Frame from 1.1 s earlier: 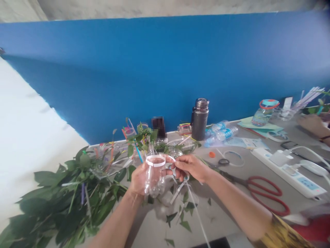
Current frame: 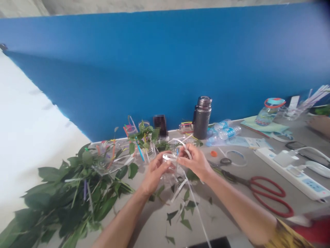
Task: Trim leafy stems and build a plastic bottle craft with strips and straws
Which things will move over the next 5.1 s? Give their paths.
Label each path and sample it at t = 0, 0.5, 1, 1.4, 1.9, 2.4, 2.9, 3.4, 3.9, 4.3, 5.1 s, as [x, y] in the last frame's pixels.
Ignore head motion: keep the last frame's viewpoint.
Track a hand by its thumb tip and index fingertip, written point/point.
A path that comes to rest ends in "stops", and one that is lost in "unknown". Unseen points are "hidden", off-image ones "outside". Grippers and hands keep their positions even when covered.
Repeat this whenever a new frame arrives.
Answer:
clear cut plastic bottle section: [169, 170] [170, 171] [166, 164] [169, 160] [168, 160] [169, 156] [170, 155] stops
roll of white tape: [183, 153] [183, 153] [182, 152] [183, 172] [185, 174] [186, 174] [188, 175] stops
left hand: [171, 160]/[172, 153] [171, 160]/[174, 156] [164, 154]/[167, 157] [165, 153]/[168, 154] [163, 152]/[166, 151] [168, 158]/[172, 151] stops
right hand: [176, 159]/[180, 153] [176, 159]/[179, 152] [185, 149]/[184, 157] [176, 166]/[176, 173] [176, 166]/[177, 174] [177, 164]/[178, 172] [179, 163]/[179, 171] [178, 164]/[179, 171] [179, 164]/[181, 174] [180, 161]/[182, 171] [177, 163]/[179, 171]

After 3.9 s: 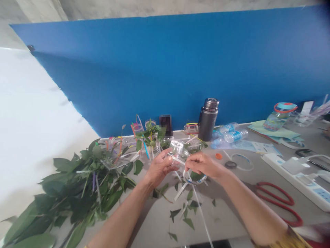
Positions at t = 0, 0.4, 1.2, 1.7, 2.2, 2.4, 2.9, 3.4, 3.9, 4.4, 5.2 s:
right hand: [184, 163]/[186, 173] [186, 160]/[187, 170] [183, 161]/[184, 170] [183, 163]/[184, 170] [182, 162]/[184, 171] [183, 162]/[186, 171] [185, 160]/[186, 169] [184, 161]/[183, 169] [183, 163]/[183, 171] [182, 164]/[186, 173] [180, 163]/[185, 165]

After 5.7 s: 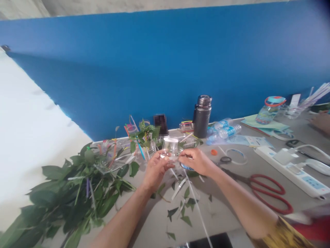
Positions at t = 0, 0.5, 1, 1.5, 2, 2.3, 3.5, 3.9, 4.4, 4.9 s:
clear cut plastic bottle section: [171, 150] [170, 150] [173, 150] [170, 152] [170, 152] [171, 154] [167, 154] [167, 153] [166, 154] [165, 155]
roll of white tape: [188, 165] [189, 164] [189, 165] [186, 164] [187, 161] [188, 161] [188, 161] [186, 162] [184, 164] [181, 180]
left hand: [169, 157]/[167, 151] [168, 161]/[170, 150] [166, 155]/[170, 151] [177, 163]/[168, 152] [175, 162]/[169, 152] [172, 167]/[173, 153] [170, 165]/[173, 152] [174, 163]/[170, 150] [176, 164]/[169, 151] [174, 165]/[168, 151]
right hand: [180, 159]/[180, 162] [179, 158]/[180, 160] [179, 159]/[178, 154] [176, 162]/[176, 154] [178, 159]/[180, 159] [179, 160]/[180, 160] [180, 160]/[183, 160] [179, 161]/[179, 161] [178, 161]/[179, 163] [194, 154]/[197, 159]

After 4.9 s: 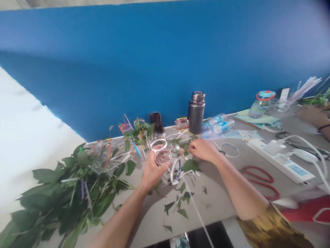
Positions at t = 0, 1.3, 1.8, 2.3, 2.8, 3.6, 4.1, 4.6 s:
clear cut plastic bottle section: [160, 152] [160, 152] [167, 149] [170, 148] [174, 151] [167, 146] stops
black-handled scissors: hidden [207, 157] [199, 160] [201, 155] [197, 158] [193, 158] [198, 167] [203, 163]
left hand: [169, 162]/[163, 148] [168, 162]/[161, 146] [170, 160]/[162, 144] [172, 162]/[163, 143] [175, 166]/[166, 145] [169, 158]/[164, 144] [166, 154]/[167, 148] [166, 155]/[166, 147]
right hand: [189, 150]/[192, 155] [212, 158]/[205, 147] [207, 158]/[199, 152] [209, 161]/[200, 149] [203, 161]/[206, 158] [200, 159]/[206, 159] [208, 169]/[209, 170] [212, 171]/[204, 163]

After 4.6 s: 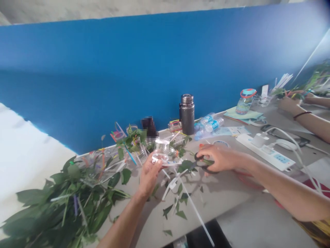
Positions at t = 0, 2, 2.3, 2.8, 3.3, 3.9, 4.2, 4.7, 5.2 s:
clear cut plastic bottle section: [161, 152] [164, 151] [161, 151] [156, 149] [157, 150] [163, 157] [167, 159] [162, 156] [159, 155]
roll of white tape: [172, 178] [172, 178] [172, 178] [170, 167] [176, 153] [176, 154] [177, 155] [176, 159] [182, 147]
black-handled scissors: [196, 163] [213, 153] stops
left hand: [161, 159]/[161, 152] [160, 159]/[165, 155] [157, 157]/[163, 156] [153, 155]/[158, 155] [156, 156]/[158, 155] [162, 165]/[167, 155] [165, 167]/[169, 157] [160, 166]/[165, 155] [156, 162]/[163, 155]
right hand: [206, 169]/[199, 163] [163, 163]/[160, 158] [165, 161]/[162, 158] [168, 171]/[168, 167] [178, 148]/[177, 151] [175, 153]/[176, 155] [174, 154]/[176, 156] [174, 157]/[174, 161] [181, 147]/[181, 150]

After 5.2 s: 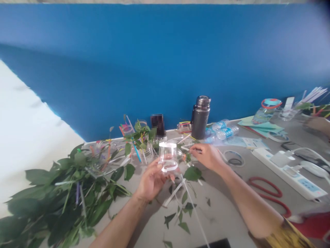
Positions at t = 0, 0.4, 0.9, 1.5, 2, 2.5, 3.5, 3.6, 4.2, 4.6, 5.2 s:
clear cut plastic bottle section: [168, 157] [173, 159] [172, 160] [172, 162] [173, 162] [172, 161] [171, 160] [171, 159] [169, 158] [166, 155] [164, 155]
roll of white tape: [194, 152] [191, 166] [189, 167] [188, 169] [188, 169] [188, 169] [187, 167] [186, 166] [186, 165] [189, 164] [191, 163]
left hand: [165, 165]/[172, 157] [171, 166]/[172, 158] [172, 166]/[173, 158] [175, 168]/[174, 160] [174, 166]/[173, 159] [173, 167]/[172, 158] [175, 169]/[172, 158] [173, 167]/[171, 159] [170, 165]/[170, 156] [171, 162]/[164, 154] [170, 161]/[162, 154]
right hand: [191, 151]/[190, 155] [188, 161]/[187, 165] [185, 164]/[184, 168] [183, 165]/[182, 170] [183, 165]/[183, 170] [183, 164]/[182, 166] [180, 164]/[181, 164] [180, 162]/[180, 162] [180, 160]/[178, 162] [183, 160]/[182, 166] [185, 158]/[185, 163]

